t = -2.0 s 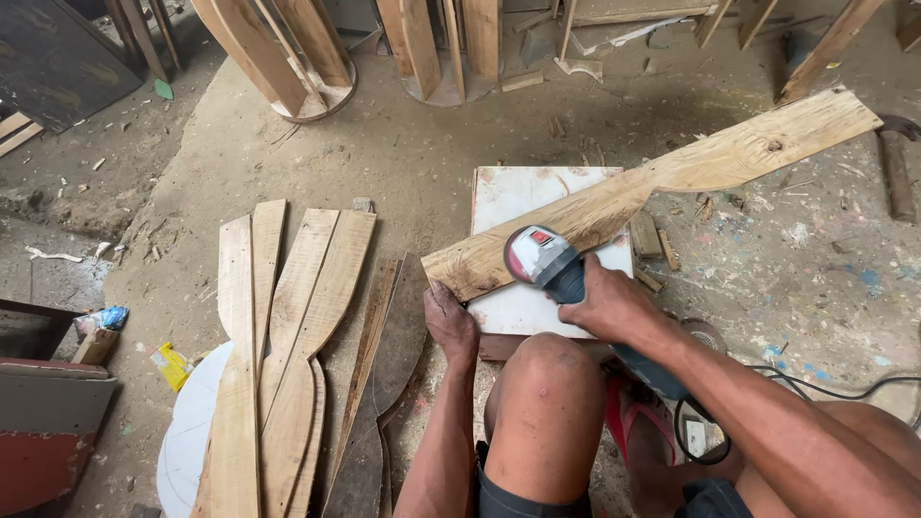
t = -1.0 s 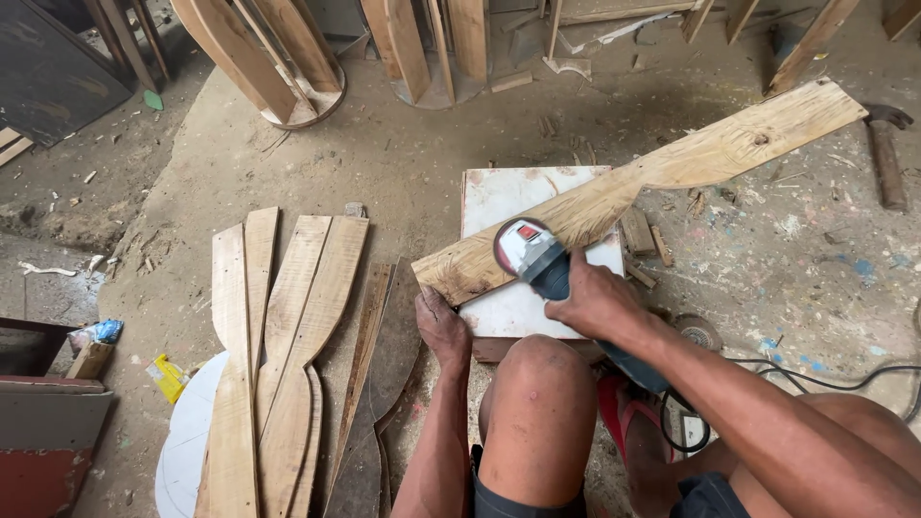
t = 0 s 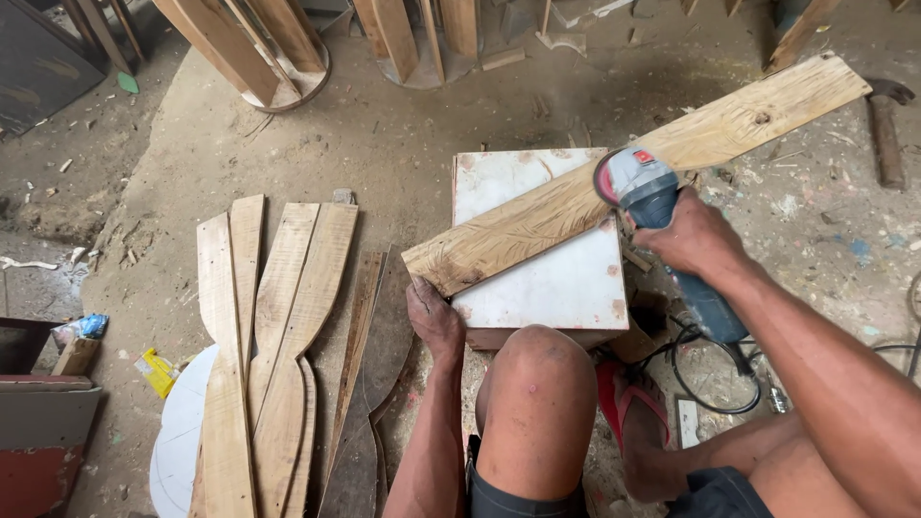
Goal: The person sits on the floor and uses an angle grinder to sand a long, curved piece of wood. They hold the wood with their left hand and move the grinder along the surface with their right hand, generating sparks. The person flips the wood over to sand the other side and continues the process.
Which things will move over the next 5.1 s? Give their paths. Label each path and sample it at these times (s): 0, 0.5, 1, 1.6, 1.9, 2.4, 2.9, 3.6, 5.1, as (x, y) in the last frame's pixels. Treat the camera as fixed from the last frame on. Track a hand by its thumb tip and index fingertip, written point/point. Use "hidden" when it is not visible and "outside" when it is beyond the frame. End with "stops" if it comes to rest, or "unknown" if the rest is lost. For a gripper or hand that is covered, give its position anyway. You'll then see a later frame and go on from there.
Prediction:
blue angle grinder: (673, 248) (596, 282) (661, 259) (636, 282) (624, 282) (606, 263) (651, 235) (836, 260) (804, 285)
long curved wooden plank: (640, 155) (635, 160) (639, 158) (635, 160) (635, 158) (633, 160) (653, 157) (539, 206) (525, 243)
left hand: (421, 278)/(439, 289) (420, 281)/(437, 290) (421, 281)/(437, 291) (419, 281)/(436, 290) (418, 281)/(435, 292) (419, 281)/(437, 291) (424, 284)/(440, 293) (365, 343)/(333, 331) (547, 258)/(514, 252)
right hand: (631, 236)/(670, 217) (561, 290)/(596, 258) (624, 257)/(662, 234) (605, 280)/(638, 253) (596, 282)/(628, 256) (562, 270)/(603, 246) (620, 227)/(654, 208) (827, 245)/(818, 234) (792, 251)/(785, 245)

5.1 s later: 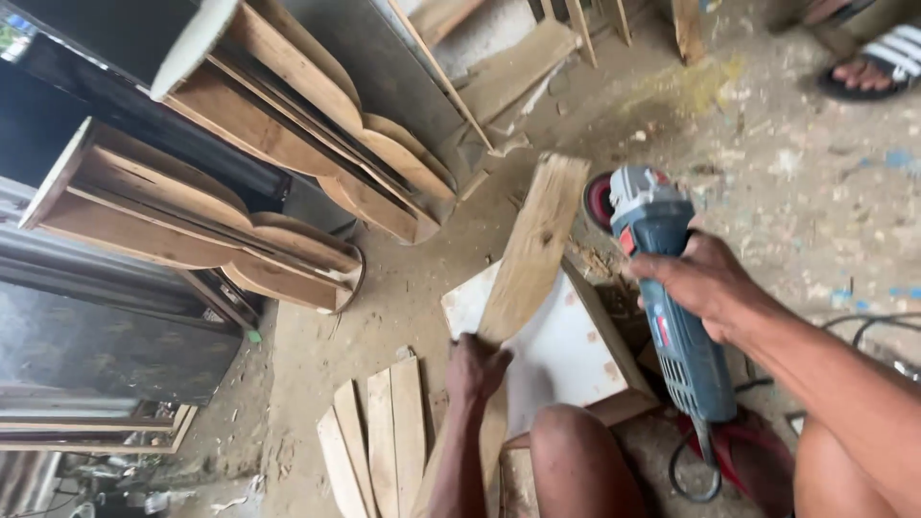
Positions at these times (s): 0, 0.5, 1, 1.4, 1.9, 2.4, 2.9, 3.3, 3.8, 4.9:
blue angle grinder: (671, 288) (682, 290) (700, 277) (699, 263) (707, 241) (684, 243) (609, 267) (594, 261) (571, 267) (556, 266)
long curved wooden plank: (486, 342) (472, 370) (457, 397) (446, 419) (461, 344) (463, 417) (456, 439) stops
right hand: (638, 269)/(639, 262) (642, 280)/(650, 276) (665, 264)/(670, 262) (667, 251)/(672, 245) (677, 234)/(682, 228) (660, 234)/(669, 221) (583, 272)/(600, 250) (558, 266)/(592, 243) (535, 276)/(567, 243) (520, 278)/(553, 245)

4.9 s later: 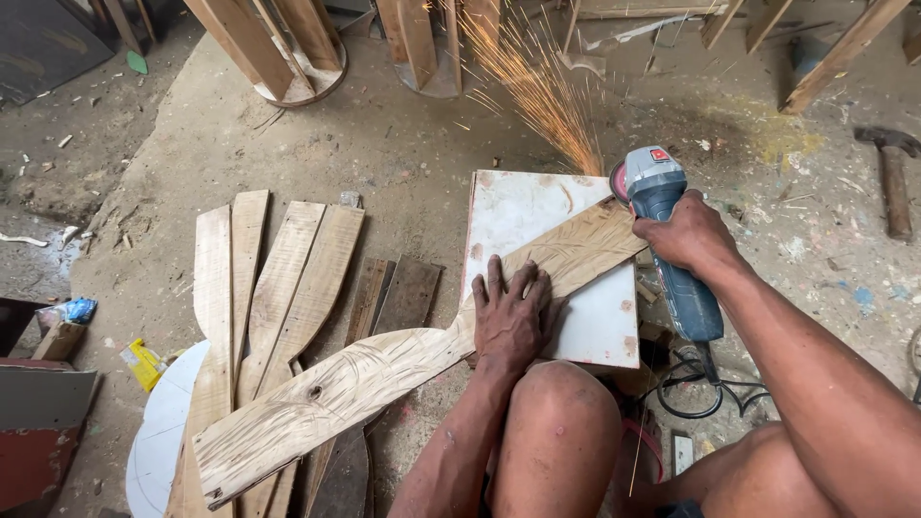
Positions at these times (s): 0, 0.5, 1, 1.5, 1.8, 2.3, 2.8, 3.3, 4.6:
right hand: (632, 230)/(678, 219) (621, 231)/(666, 219) (620, 230)/(666, 219) (617, 232)/(661, 220) (619, 231)/(662, 221) (618, 236)/(663, 227) (624, 242)/(666, 231) (620, 239)/(662, 229) (630, 237)/(659, 226)

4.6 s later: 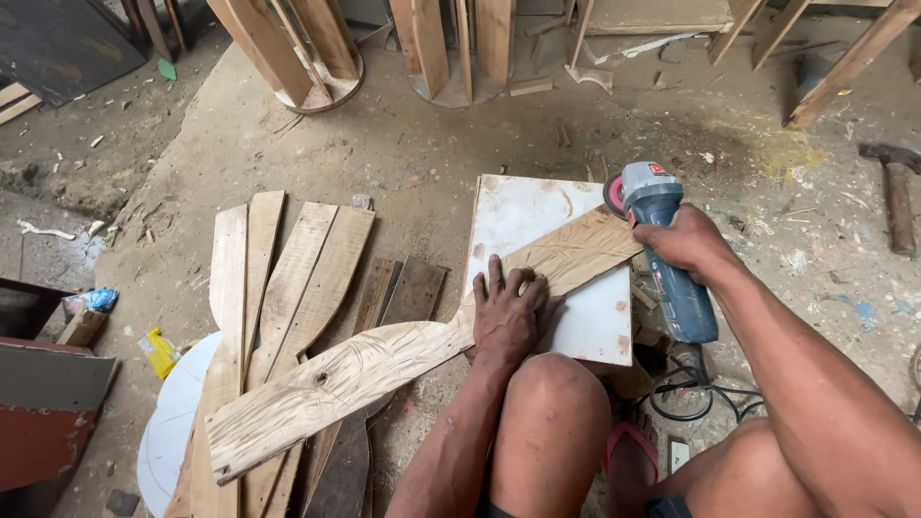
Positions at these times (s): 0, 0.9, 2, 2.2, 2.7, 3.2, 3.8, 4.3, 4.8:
blue angle grinder: (668, 250) (663, 251) (716, 252) (696, 266) (679, 267) (689, 277) (703, 251) (740, 252) (734, 282)
right hand: (632, 241)/(662, 232) (620, 247)/(654, 233) (691, 239)/(701, 238) (654, 257)/(686, 249) (628, 253)/(669, 243) (644, 263)/(681, 251) (665, 235)/(695, 228) (707, 237)/(731, 248) (696, 262)/(715, 262)

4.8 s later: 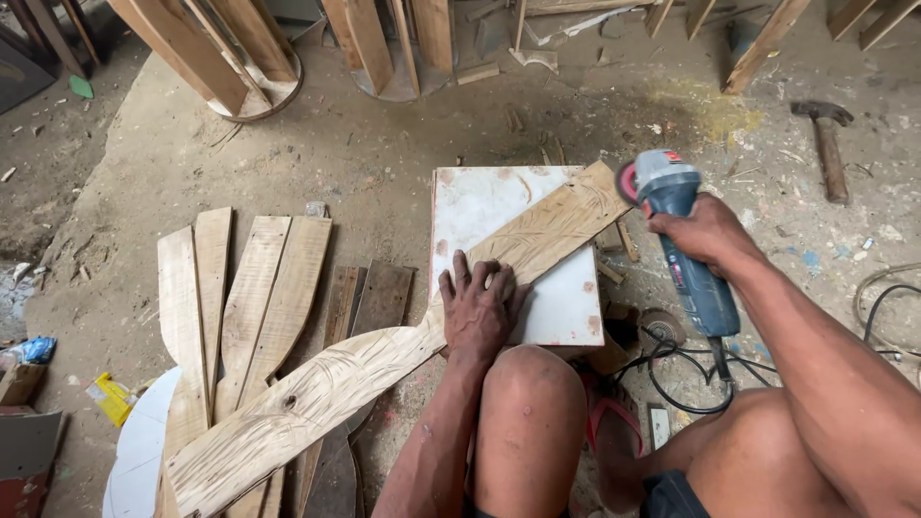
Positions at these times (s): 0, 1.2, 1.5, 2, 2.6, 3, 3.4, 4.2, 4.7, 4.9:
blue angle grinder: (689, 242) (682, 265) (680, 254) (776, 226) (663, 252) (584, 275) (583, 269) (578, 264) (645, 229) (693, 207)
long curved wooden plank: (430, 334) (426, 332) (428, 337) (409, 310) (481, 258) (492, 263) (501, 249) stops
left hand: (530, 287)/(508, 271) (523, 288)/(503, 272) (512, 313)/(502, 276) (409, 332)/(420, 320) (477, 261)/(471, 246) (487, 298)/(445, 267) (499, 291)/(460, 275) stops
right hand: (652, 227)/(669, 225) (628, 257)/(659, 241) (634, 248)/(673, 234) (757, 213)/(769, 210) (623, 250)/(656, 228) (544, 275)/(572, 250) (540, 259)/(573, 240) (534, 259)/(575, 232) (599, 223)/(638, 207) (648, 201)/(680, 196)

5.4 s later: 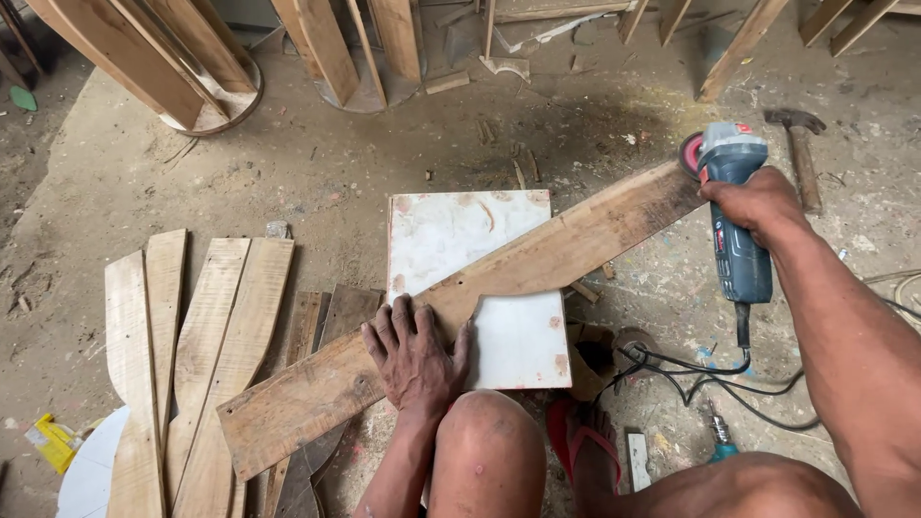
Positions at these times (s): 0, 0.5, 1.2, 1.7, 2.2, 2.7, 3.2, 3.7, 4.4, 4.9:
blue angle grinder: (735, 210) (727, 198) (606, 269) (603, 260) (748, 197) (736, 232) (600, 295) (639, 285) (556, 325) (648, 286)
left hand: (470, 327)/(422, 313) (470, 326)/(424, 310) (468, 328)/(429, 315) (464, 325)/(426, 316) (468, 326)/(421, 309) (467, 323)/(423, 304) (455, 324)/(429, 315) (450, 320)/(431, 317) stops
right hand: (708, 195)/(728, 205) (699, 180)/(720, 192) (555, 269)/(593, 245) (557, 255)/(590, 235) (718, 181)/(744, 189) (708, 214)/(729, 226) (547, 297)/(588, 271) (585, 280)/(623, 263) (514, 322)/(549, 288) (592, 276)/(635, 259)

